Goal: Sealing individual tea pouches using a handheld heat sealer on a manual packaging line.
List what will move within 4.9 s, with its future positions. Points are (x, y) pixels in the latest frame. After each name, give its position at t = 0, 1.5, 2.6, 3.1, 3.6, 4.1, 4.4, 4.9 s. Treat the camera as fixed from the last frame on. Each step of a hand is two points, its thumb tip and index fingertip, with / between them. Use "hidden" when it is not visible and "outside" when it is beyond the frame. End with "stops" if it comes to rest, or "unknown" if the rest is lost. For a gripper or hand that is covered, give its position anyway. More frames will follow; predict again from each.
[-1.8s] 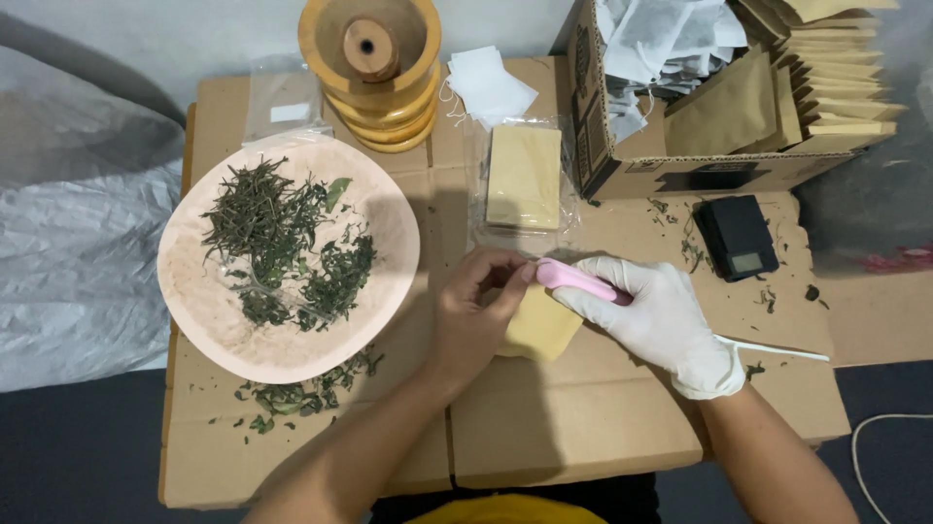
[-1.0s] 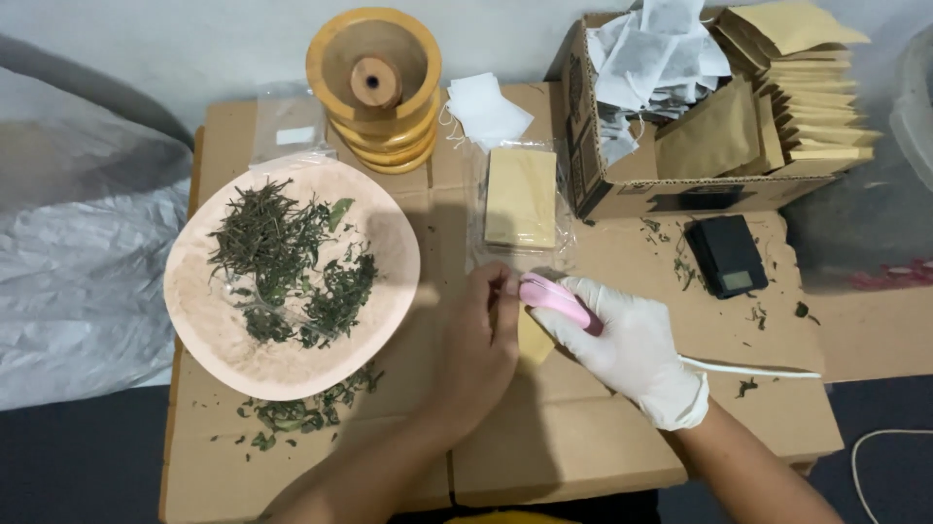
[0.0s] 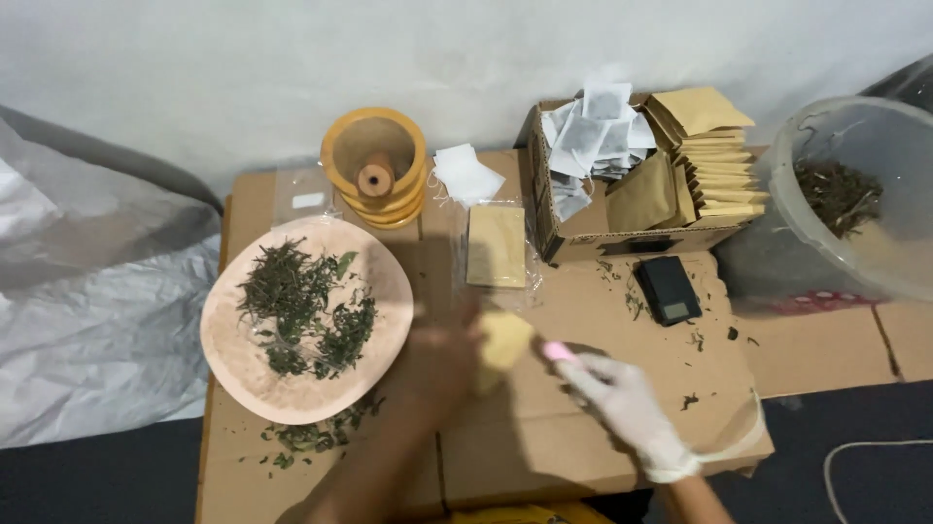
pink handheld heat sealer: (566, 360) (520, 322) (551, 311) (524, 328) (553, 300) (524, 340) (530, 323) (586, 283)
kraft paper pouch: (500, 344) (468, 297) (463, 314) (472, 308) (473, 296) (464, 308) stops
left hand: (474, 328)/(479, 300) (508, 333)/(514, 357) (502, 347)/(512, 362) (502, 351)/(501, 374) (502, 345)/(501, 365) (502, 348)/(500, 376) (499, 349)/(492, 373) (502, 350)/(501, 377)
right hand: (561, 359)/(554, 373) (516, 325)/(507, 330) (541, 317)/(537, 301) (510, 331)/(510, 331) (531, 304)/(546, 287) (502, 349)/(500, 336) (510, 332)/(515, 321) (572, 281)/(571, 310)

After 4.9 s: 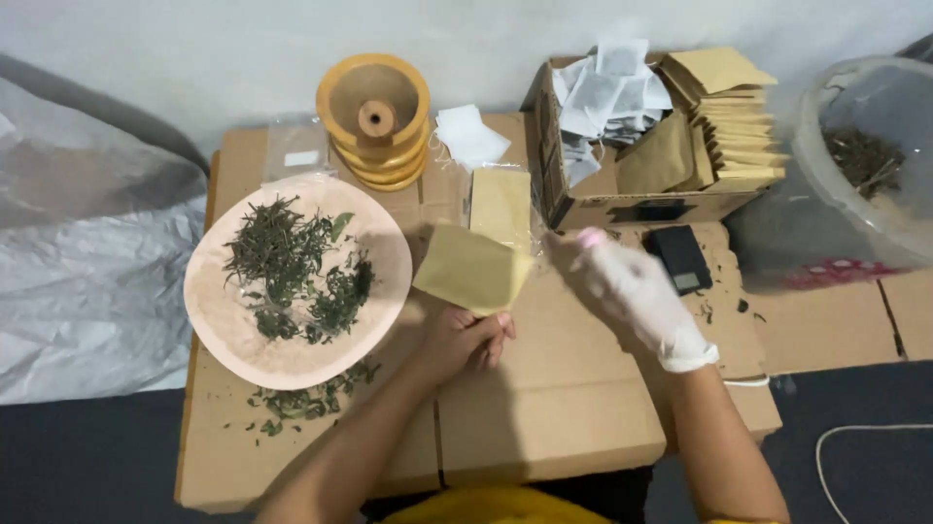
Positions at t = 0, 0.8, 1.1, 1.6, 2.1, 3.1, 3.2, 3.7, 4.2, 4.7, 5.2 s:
pink handheld heat sealer: (598, 247) (586, 307) (637, 270) (565, 297) (560, 292) (543, 319) (543, 325) (556, 315) (562, 282) stops
kraft paper pouch: (472, 269) (498, 282) (494, 292) (489, 280) (499, 289) (509, 300) (508, 300) (505, 283) (509, 271) (525, 285) (536, 284)
left hand: (507, 319)/(505, 347) (531, 329)/(533, 353) (526, 343)/(525, 368) (527, 322)/(530, 350) (545, 360)/(544, 370) (513, 272)/(512, 268) (512, 272)/(510, 266) (498, 249)/(498, 247) (481, 250)/(483, 245) (515, 273)/(514, 264) (526, 286)/(529, 278)
right hand: (583, 245)/(580, 277) (556, 286)/(555, 297) (617, 238)/(604, 263) (548, 290)/(533, 291) (547, 285)/(554, 302) (526, 331)/(523, 323) (528, 336)/(526, 329) (540, 334)/(536, 330) (539, 310)/(554, 239) (545, 308)/(550, 253) (540, 298)/(549, 274)

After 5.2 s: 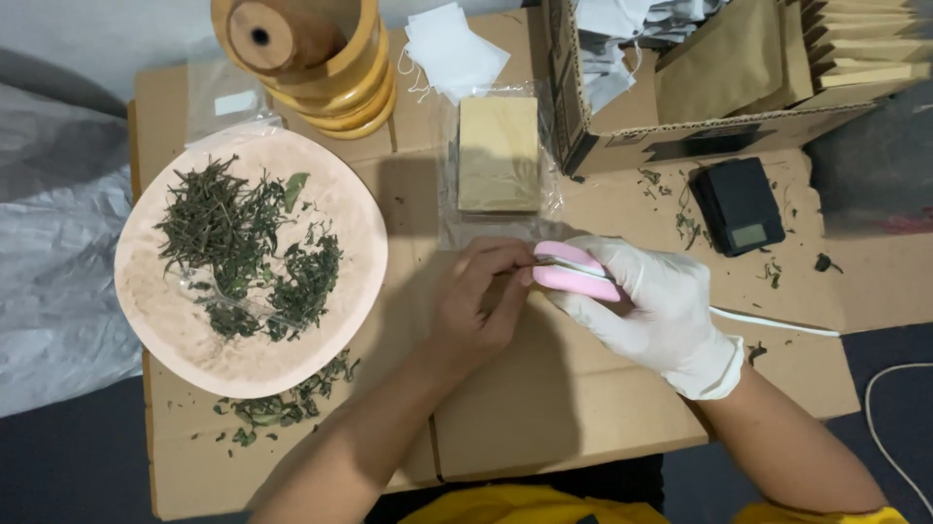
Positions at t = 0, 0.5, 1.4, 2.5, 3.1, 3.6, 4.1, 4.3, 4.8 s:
pink handheld heat sealer: (577, 272) (583, 274) (579, 282) (602, 239) (580, 243) (586, 244) (582, 250) (585, 247) (604, 225)
kraft paper pouch: (542, 266) (544, 275) (526, 280) (523, 244) (507, 189) (498, 193) (541, 167) (546, 163) (506, 195)
left hand: (529, 270)/(532, 259) (538, 274)/(536, 258) (514, 265)/(521, 262) (500, 262)/(482, 194) (546, 266)/(544, 259) (524, 264)/(524, 276) (517, 240)/(517, 242) (497, 223)/(498, 224) (538, 260)/(531, 264)
right hand: (547, 289)/(559, 256) (552, 285)/(564, 258) (555, 296)/(570, 267) (583, 252)/(591, 227) (556, 256)/(560, 262) (564, 264)/(561, 244) (564, 272)/(565, 251) (566, 270)/(567, 250) (590, 251)/(586, 225)

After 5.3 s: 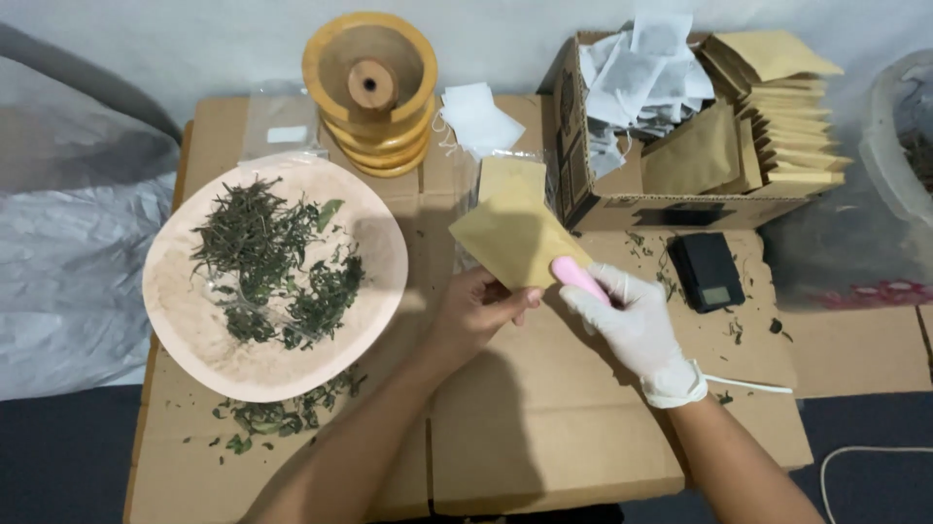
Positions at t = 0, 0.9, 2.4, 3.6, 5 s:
pink handheld heat sealer: (580, 281) (549, 288) (580, 269) (573, 338) (573, 338)
kraft paper pouch: (519, 242) (488, 261) (486, 262) (536, 271) (602, 278)
left hand: (536, 295)/(530, 298) (546, 297)/(561, 328) (527, 321)/(531, 359) (530, 283)/(541, 302) (579, 269)/(581, 253)
right hand: (562, 296)/(564, 289) (554, 297)/(556, 263) (557, 284)/(578, 262) (583, 287)/(584, 287) (631, 291)/(647, 240)

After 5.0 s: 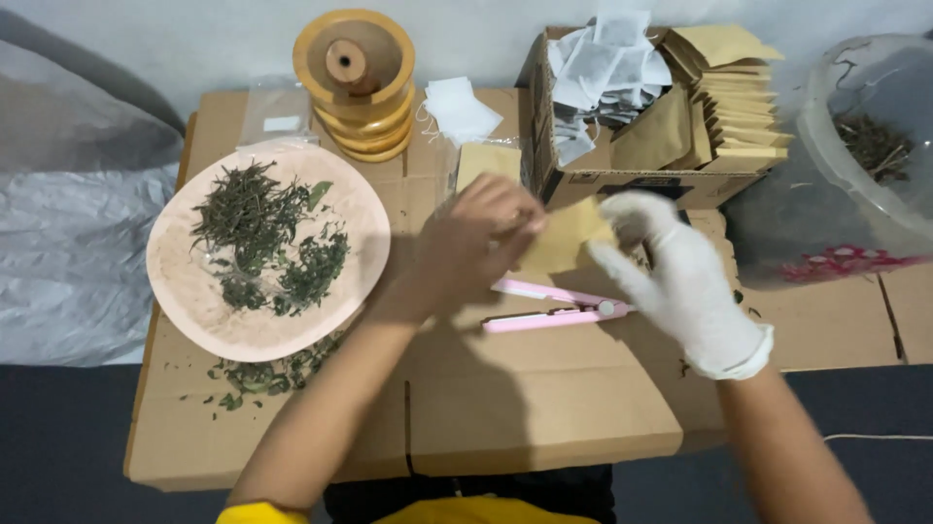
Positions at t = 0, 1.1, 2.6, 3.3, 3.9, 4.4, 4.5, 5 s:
kraft paper pouch: (561, 237) (648, 130) stops
kraft paper pouch: (488, 166) (488, 166) (488, 166) (488, 166) (488, 166) (488, 166) (488, 166) (476, 183)
left hand: (541, 230)/(544, 218) (636, 161)/(622, 181) (554, 222)/(570, 194) (468, 239)/(471, 219) (472, 211)/(473, 201) (451, 218)/(462, 200) (449, 224)/(459, 220) (442, 224)/(463, 222)
right hand: (590, 252)/(601, 202) (659, 113)/(683, 119) (601, 192)/(606, 153) (503, 238)/(511, 221) (490, 237)/(498, 214) (494, 225)/(501, 223) (494, 221)/(500, 218) (485, 230)/(497, 208)

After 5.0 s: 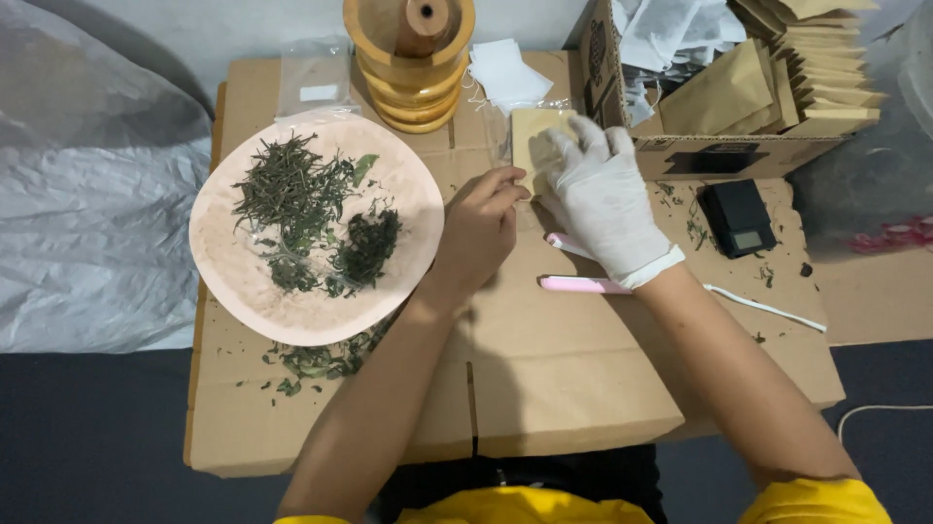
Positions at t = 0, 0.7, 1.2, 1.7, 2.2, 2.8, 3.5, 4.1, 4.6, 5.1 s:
pink handheld heat sealer: (592, 271) (592, 271) (598, 274) (671, 244) (679, 244) (679, 244) (654, 235) (636, 203) (584, 222) (589, 233)
kraft paper pouch: (538, 153) (548, 189) (544, 198) (562, 251) (571, 307) stops
white filled tea bag: hidden hidden hidden hidden (663, 33) (593, 212) (528, 240) (530, 214) (548, 238) (557, 248)
left hand: (504, 197)/(526, 194) (524, 213)/(541, 178) (539, 196)/(542, 188) (578, 247)/(563, 240) (583, 304)/(575, 294) (559, 239)/(557, 176) (529, 224)/(527, 216) (512, 200)/(519, 197) (554, 233)/(558, 222) (561, 248)/(570, 236)
right hand: (544, 204)/(558, 179) (552, 237)/(562, 210) (574, 302)/(584, 223) (650, 236)/(677, 182) (672, 57)/(666, 35) (644, 187)/(630, 176) (645, 242)/(652, 192) (616, 228)/(620, 179) (556, 243)/(566, 204) (571, 252)/(586, 220)

